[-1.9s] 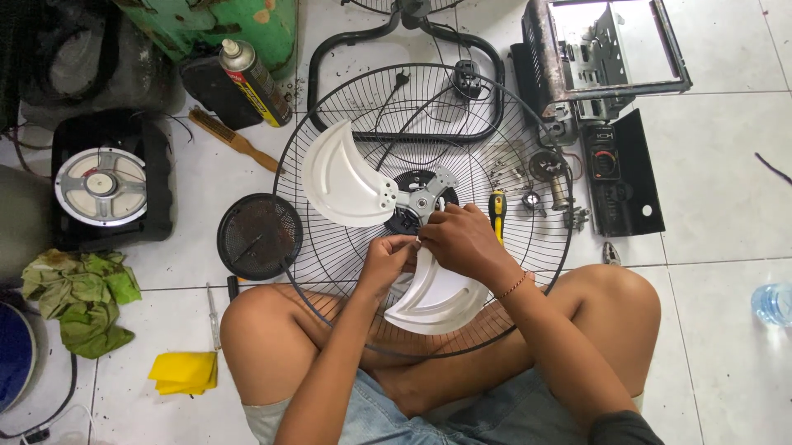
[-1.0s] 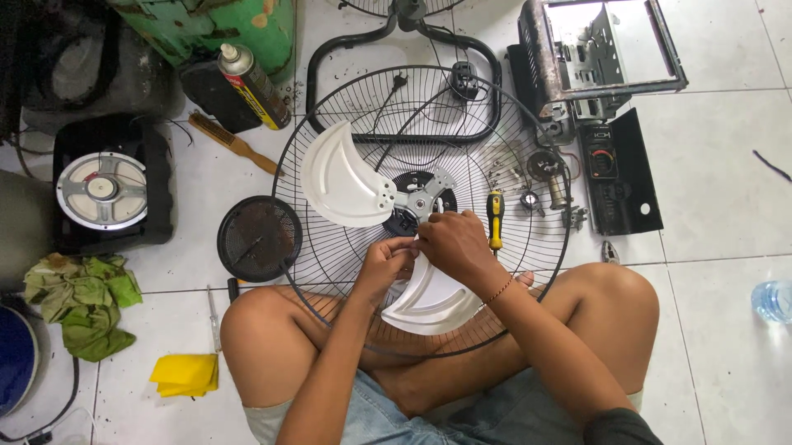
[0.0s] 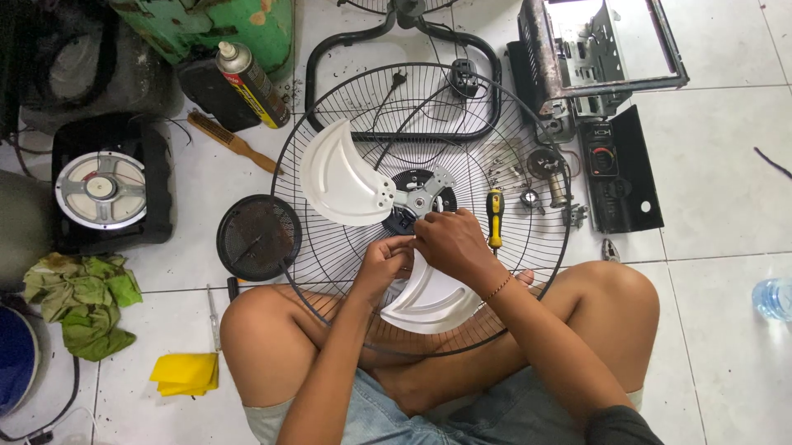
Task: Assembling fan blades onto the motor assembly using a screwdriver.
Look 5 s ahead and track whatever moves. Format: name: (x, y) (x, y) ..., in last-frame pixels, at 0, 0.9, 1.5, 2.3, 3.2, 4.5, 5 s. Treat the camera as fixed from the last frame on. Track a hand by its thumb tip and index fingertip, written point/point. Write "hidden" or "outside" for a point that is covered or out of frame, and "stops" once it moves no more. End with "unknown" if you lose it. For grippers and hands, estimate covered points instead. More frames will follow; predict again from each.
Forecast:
yellow and black screwdriver: (495, 225) (495, 225) (492, 226) (423, 205) (418, 226) hidden hidden
left hand: (412, 260)/(421, 243) (410, 254)/(417, 241) (412, 245)/(413, 240) (412, 242)/(414, 237) (409, 247)/(414, 242) (409, 253)/(415, 243) (412, 252)/(418, 243)
right hand: (415, 240)/(422, 241) (419, 243)/(427, 242) (483, 219)/(494, 190) (428, 211)/(438, 168) (405, 234)/(406, 205) (404, 238)/(401, 216) (406, 235)/(404, 217)

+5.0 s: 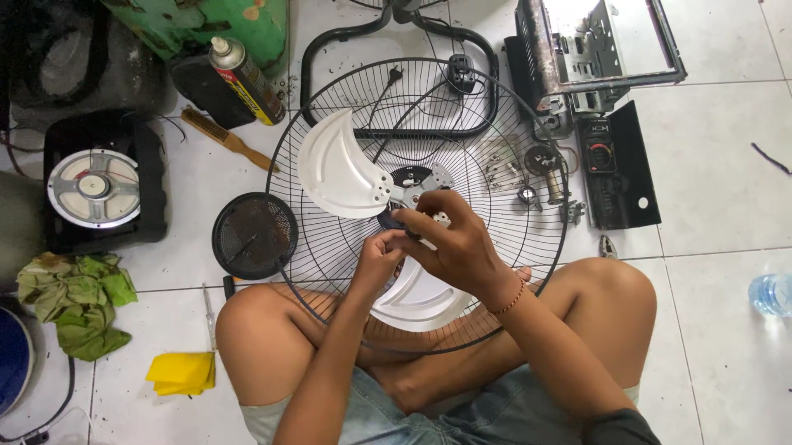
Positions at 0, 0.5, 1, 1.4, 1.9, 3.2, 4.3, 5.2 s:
yellow and black screwdriver: hidden (412, 238) (403, 225) (406, 217) (410, 222) hidden (495, 215) (495, 215)
white fan blade: (339, 172) (339, 172) (339, 172) (339, 172) (339, 172) (339, 172) (339, 172) (506, 189)
white fan blade: (420, 298) (417, 299) (417, 301) (417, 303) (416, 302) (412, 297) (344, 162) (344, 162)
white fan blade: (467, 231) (467, 231) (467, 231) (467, 231) (467, 231) (467, 231) (440, 266) (441, 257)
left hand: (408, 250)/(414, 240) (404, 253)/(412, 243) (406, 249)/(408, 249) (405, 246)/(411, 244) (404, 247)/(410, 251) (408, 245)/(411, 239) (405, 276)/(394, 262) (380, 239)/(388, 231)
right hand: (401, 233)/(399, 214) (395, 237)/(391, 218) (396, 237)/(379, 229) (395, 236)/(379, 220) (391, 235)/(386, 222) (391, 235)/(385, 211) (460, 235)/(474, 228) (466, 213)/(465, 199)

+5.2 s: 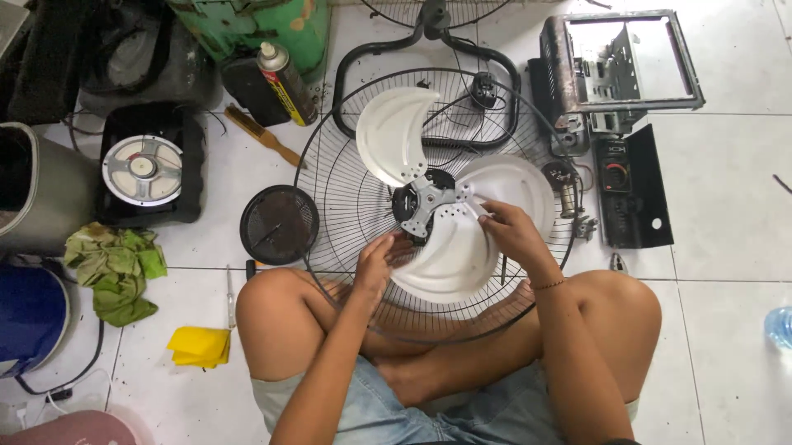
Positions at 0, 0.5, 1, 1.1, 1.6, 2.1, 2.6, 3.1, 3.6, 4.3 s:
white fan blade: (512, 189) (510, 179) (490, 151) stops
white fan blade: (450, 258) (450, 267) (420, 267) (423, 271) (430, 277) (424, 273) stops
left hand: (394, 235)/(402, 230) (388, 233)/(384, 227) (421, 214)/(424, 213) (424, 224)/(427, 223) (427, 234)/(430, 233) (428, 232)/(427, 238) (429, 229)/(427, 235) (291, 203)/(290, 206) (261, 231)/(253, 231) (262, 247)/(255, 244)
right hand: (477, 217)/(477, 205) (468, 220)/(461, 211) (453, 234)/(449, 221) (453, 239)/(450, 224) (458, 235)/(450, 220) (452, 236)/(446, 225) (445, 228)/(443, 234) stops

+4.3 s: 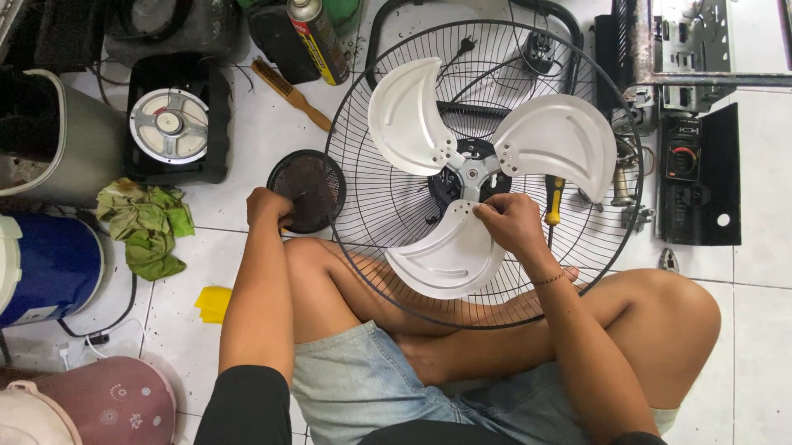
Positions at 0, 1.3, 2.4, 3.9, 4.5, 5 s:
white fan blade: (450, 256) (461, 267) (457, 267) (465, 260) stops
left hand: (288, 214)/(281, 210) (469, 227)/(470, 220) (468, 218)/(468, 206) stops
right hand: (480, 209)/(477, 210) (479, 212)/(478, 211) (473, 215)/(463, 211) (496, 204)/(488, 196) stops

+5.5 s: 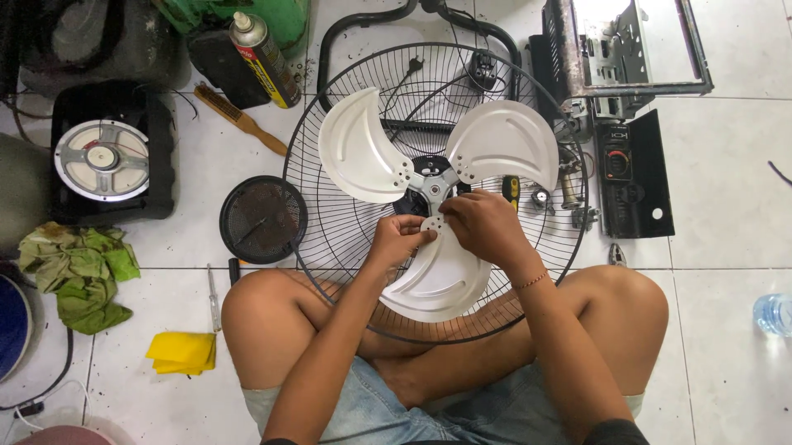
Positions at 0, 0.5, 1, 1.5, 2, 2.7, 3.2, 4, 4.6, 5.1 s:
right hand: (449, 218)/(442, 212) (441, 216)/(436, 214) (441, 215)/(433, 216) (443, 215)/(438, 215) (443, 214)/(435, 212) (439, 216)/(433, 213) (440, 219)/(432, 217) (438, 217)/(438, 218) (438, 219)/(438, 218) (434, 232)/(431, 209)

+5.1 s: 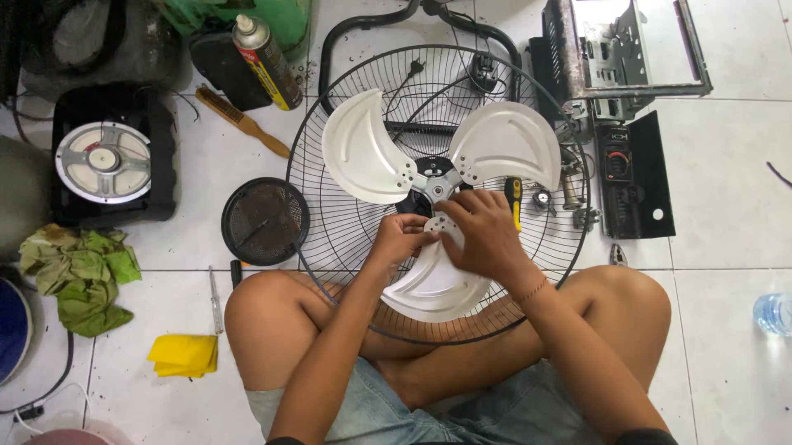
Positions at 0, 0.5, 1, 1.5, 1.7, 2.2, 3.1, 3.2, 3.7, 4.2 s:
white fan blade: (436, 282) (432, 293) (424, 294) (423, 295) (428, 286) (440, 277) stops
right hand: (437, 233)/(434, 210) (426, 248)/(423, 230) (435, 243)/(432, 226) (440, 243)/(434, 238) (443, 241)/(439, 234) (457, 231)/(451, 226) (464, 229)/(460, 233) (459, 229)/(455, 232) (455, 228)/(448, 227) (452, 231)/(450, 228)

